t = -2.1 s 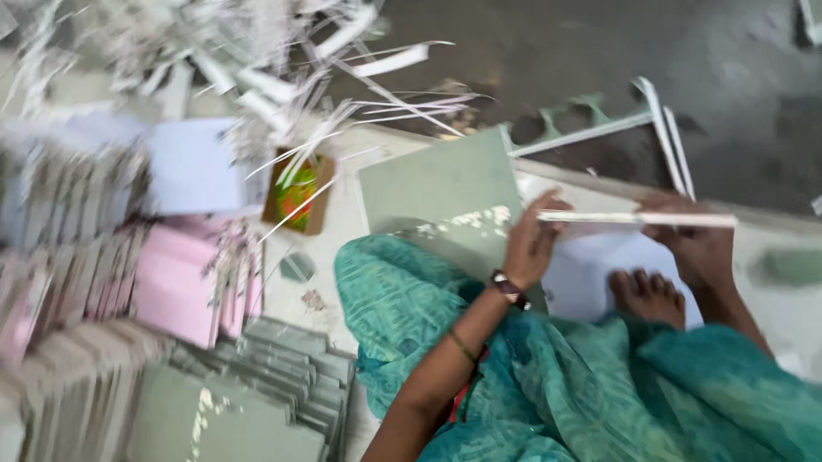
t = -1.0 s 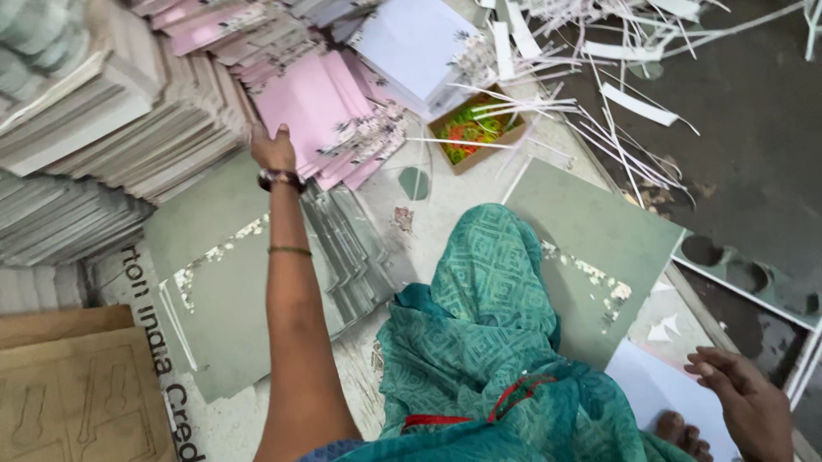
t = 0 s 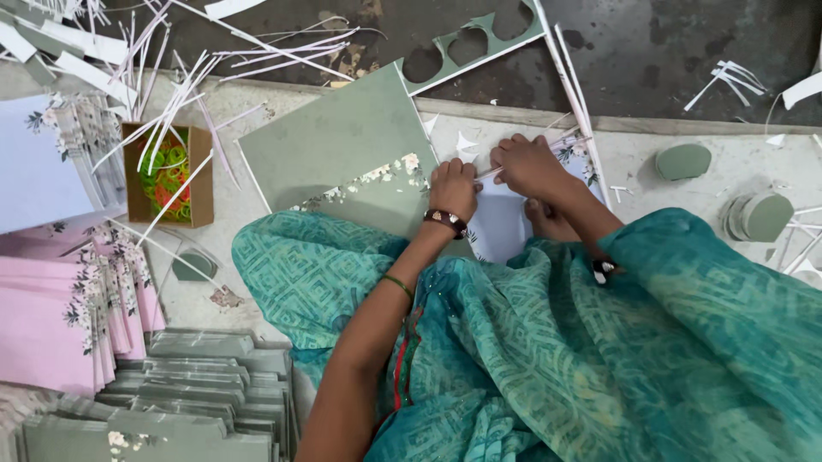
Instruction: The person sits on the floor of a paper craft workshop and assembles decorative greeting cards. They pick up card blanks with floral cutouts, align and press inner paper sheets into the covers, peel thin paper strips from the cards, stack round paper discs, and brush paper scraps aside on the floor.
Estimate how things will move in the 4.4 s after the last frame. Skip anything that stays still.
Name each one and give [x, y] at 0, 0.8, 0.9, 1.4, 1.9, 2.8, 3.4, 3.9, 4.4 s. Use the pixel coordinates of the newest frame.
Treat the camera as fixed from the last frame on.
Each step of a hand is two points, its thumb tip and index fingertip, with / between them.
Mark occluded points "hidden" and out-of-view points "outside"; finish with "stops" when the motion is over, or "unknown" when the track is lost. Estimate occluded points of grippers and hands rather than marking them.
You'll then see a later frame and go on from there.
light blue floral card stack: [520, 205] [525, 204] [538, 205] [529, 214] [567, 232] [544, 183] [707, 18] outside [656, 20]
green scrap frame with round cutouts: [469, 49] [469, 49] [469, 49] [469, 49] [469, 49] [469, 49] [410, 2] [407, 11] [407, 11]
left hand: [478, 189]/[471, 177] [472, 173]/[467, 175] [474, 171]/[468, 172] [463, 170]/[452, 170] [459, 162]/[448, 164] [495, 224]/[483, 222] [515, 5]/outside [522, 62]/[520, 17] [478, 103]/[476, 106]
right hand: [500, 182]/[502, 169] [499, 185]/[506, 170] [490, 208]/[493, 173] [495, 215]/[492, 195] [552, 268]/[540, 259] [517, 198]/[518, 186] outside outside [707, 4]/outside

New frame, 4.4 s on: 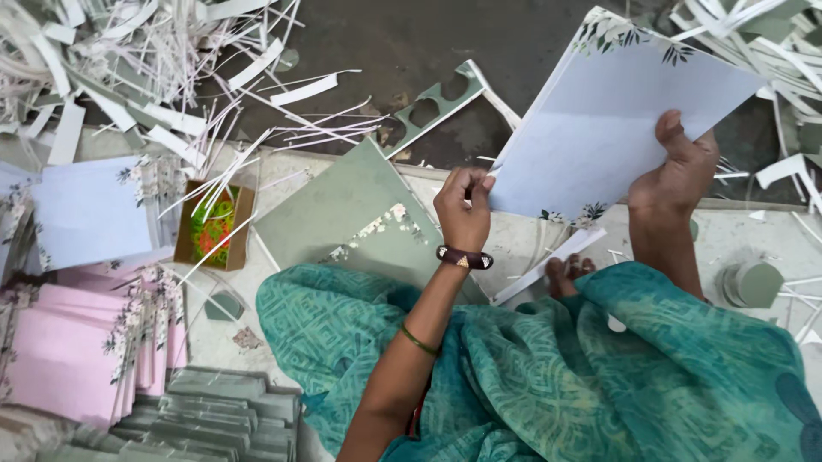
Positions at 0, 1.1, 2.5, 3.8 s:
light blue floral card stack: [610, 122] [613, 128] [623, 116] [525, 217]
left hand: [486, 179]/[484, 182] [500, 164]/[496, 155] [513, 184]/[509, 169] [471, 233]/[453, 200]
right hand: [669, 110]/[675, 92] [681, 138]/[660, 121] [700, 141]/[677, 117] [563, 219]/[558, 210]

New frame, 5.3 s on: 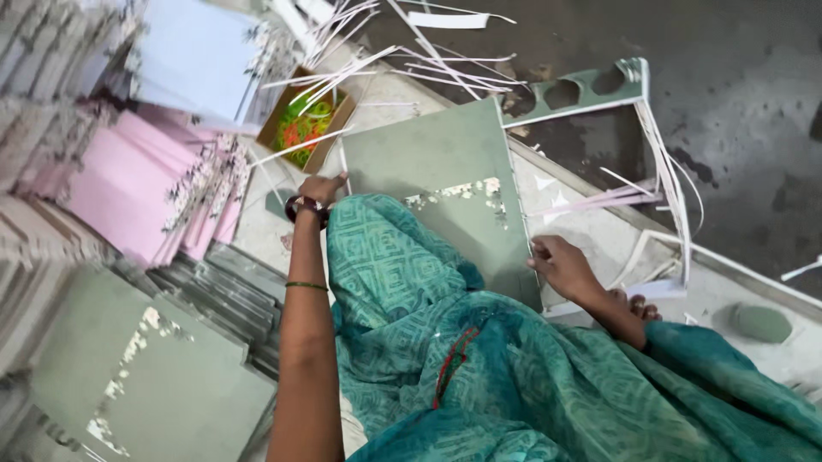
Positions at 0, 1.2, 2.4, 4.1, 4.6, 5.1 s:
green floral card cover stack: [437, 199] [428, 164] [502, 154] [428, 150] [438, 146] [391, 131]
green scrap frame with round cutouts: [574, 94] [674, 64] outside hidden outside outside
long white edge trimmings: hidden hidden hidden [680, 163] [676, 124] [658, 149]
left hand: [352, 171]/[341, 191] [336, 127]/[337, 127] [413, 160]/[405, 163] [361, 196]/[359, 195] [357, 191]/[355, 191] [302, 164]/[303, 160]
right hand: [529, 260]/[534, 243] [506, 159]/[514, 136] [672, 107]/[668, 93] unknown

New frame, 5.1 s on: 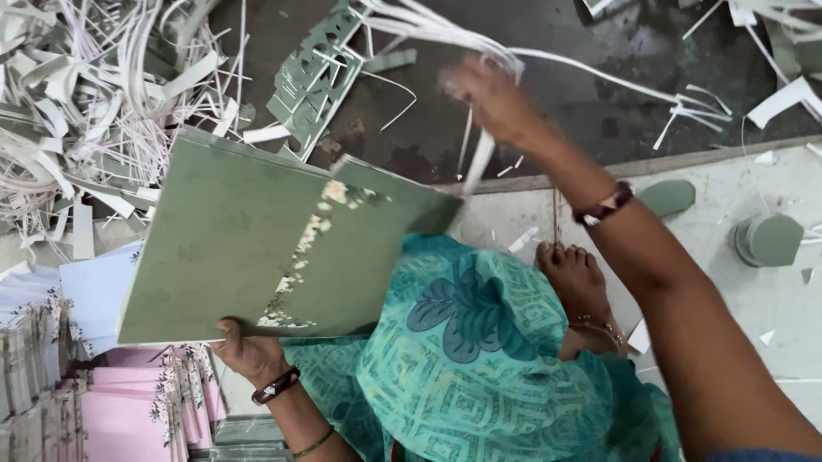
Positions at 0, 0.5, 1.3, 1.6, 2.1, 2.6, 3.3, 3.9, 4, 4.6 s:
green floral card cover stack: [283, 244] [267, 257] [210, 250] [160, 252] [330, 198] [339, 191] [459, 162] [470, 161] [472, 160] [507, 148]
long white edge trimmings: [488, 109] [475, 96] [497, 98] [484, 93] hidden hidden hidden hidden hidden hidden
small green paper offcut: hidden hidden hidden hidden hidden [194, 201] [148, 189] hidden hidden hidden
left hand: [228, 322]/[227, 318] [214, 341]/[209, 321] [240, 351]/[241, 324] [212, 340]/[208, 317] [294, 225]/[288, 213] [206, 199]/[207, 194] [189, 205]/[187, 190] [330, 235]/[317, 218] [331, 236]/[318, 224] [349, 225]/[334, 215]
right hand: [455, 112]/[444, 96] [424, 212]/[417, 189] [493, 67]/[490, 72] [442, 103]/[442, 65] [294, 179]/[224, 92] [261, 199]/[274, 173] [530, 41]/[534, 28] [571, 22]/[576, 0] [573, 24]/outside [658, 32]/[665, 24]

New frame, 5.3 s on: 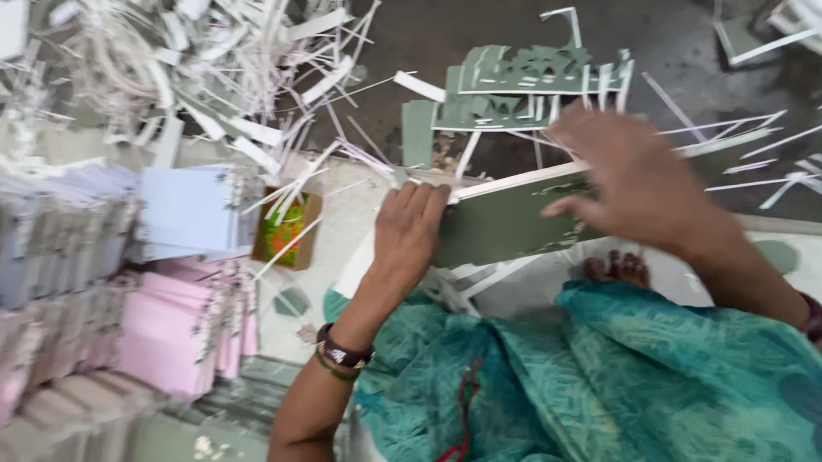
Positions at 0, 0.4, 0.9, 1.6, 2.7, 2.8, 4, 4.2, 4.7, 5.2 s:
green floral card cover stack: [572, 205] [584, 210] [570, 204] [561, 245] [571, 255] [584, 244] [586, 245] [575, 230] [581, 223] [580, 211]
bunch of white paper strips: hidden hidden hidden [467, 296] [497, 351] [485, 300] [417, 287] [306, 256] [446, 279] [438, 250]
left hand: [443, 212]/[446, 191] [425, 193]/[434, 174] [417, 185]/[411, 177] [468, 298]/[487, 302] [514, 337]/[500, 341] [496, 310]/[489, 314] [413, 302]/[411, 277] [334, 263]/[329, 240] [430, 287]/[443, 261] [435, 262]/[440, 244]
right hand: [552, 209]/[565, 130] [490, 185]/[513, 178] [472, 186]/[484, 176] [504, 320]/[498, 291] [537, 355]/[536, 326] [531, 324]/[537, 295] [503, 307]/[510, 285] [486, 292]/[494, 266] [473, 257]/[480, 238] [470, 248]/[480, 221]

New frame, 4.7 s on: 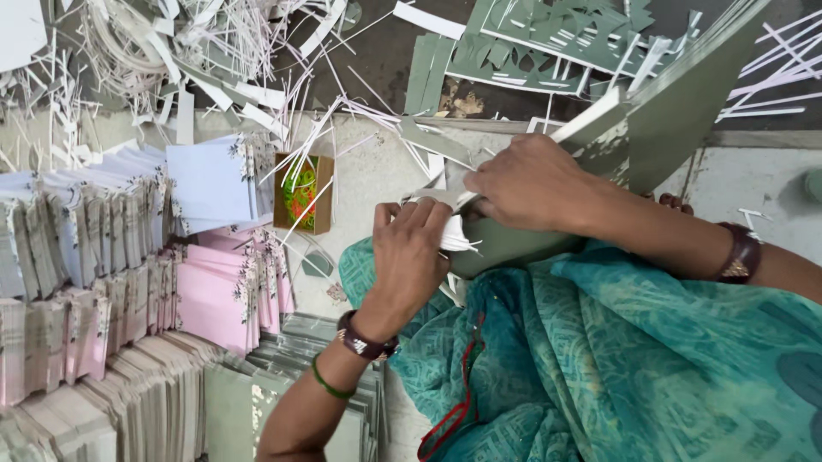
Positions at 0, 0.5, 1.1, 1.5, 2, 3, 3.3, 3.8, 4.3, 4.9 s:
green floral card cover stack: [604, 160] [606, 146] [582, 172] [592, 148] [569, 159] [568, 167] [571, 168] [562, 173] [575, 158] [589, 158]
bunch of white paper strips: [453, 235] [447, 203] [444, 241] [408, 242] [419, 211] [436, 208] [445, 200] [451, 175] [489, 236] [474, 224]
left hand: [439, 244]/[448, 216] [445, 216]/[449, 196] [477, 261]/[477, 244] [447, 236]/[439, 229] [454, 197]/[452, 198] [466, 198]/[458, 199] [474, 194]/[469, 187] [484, 176]/[481, 172] [478, 246]/[488, 224] [504, 222]/[515, 229]
right hand: [484, 208]/[491, 187] [481, 199]/[491, 168] [503, 253]/[499, 221] [508, 217]/[515, 184] [523, 207]/[524, 180] [534, 203]/[534, 171] [538, 213]/[545, 180] [542, 230]/[541, 204] [520, 224]/[521, 195] [535, 226]/[525, 204]

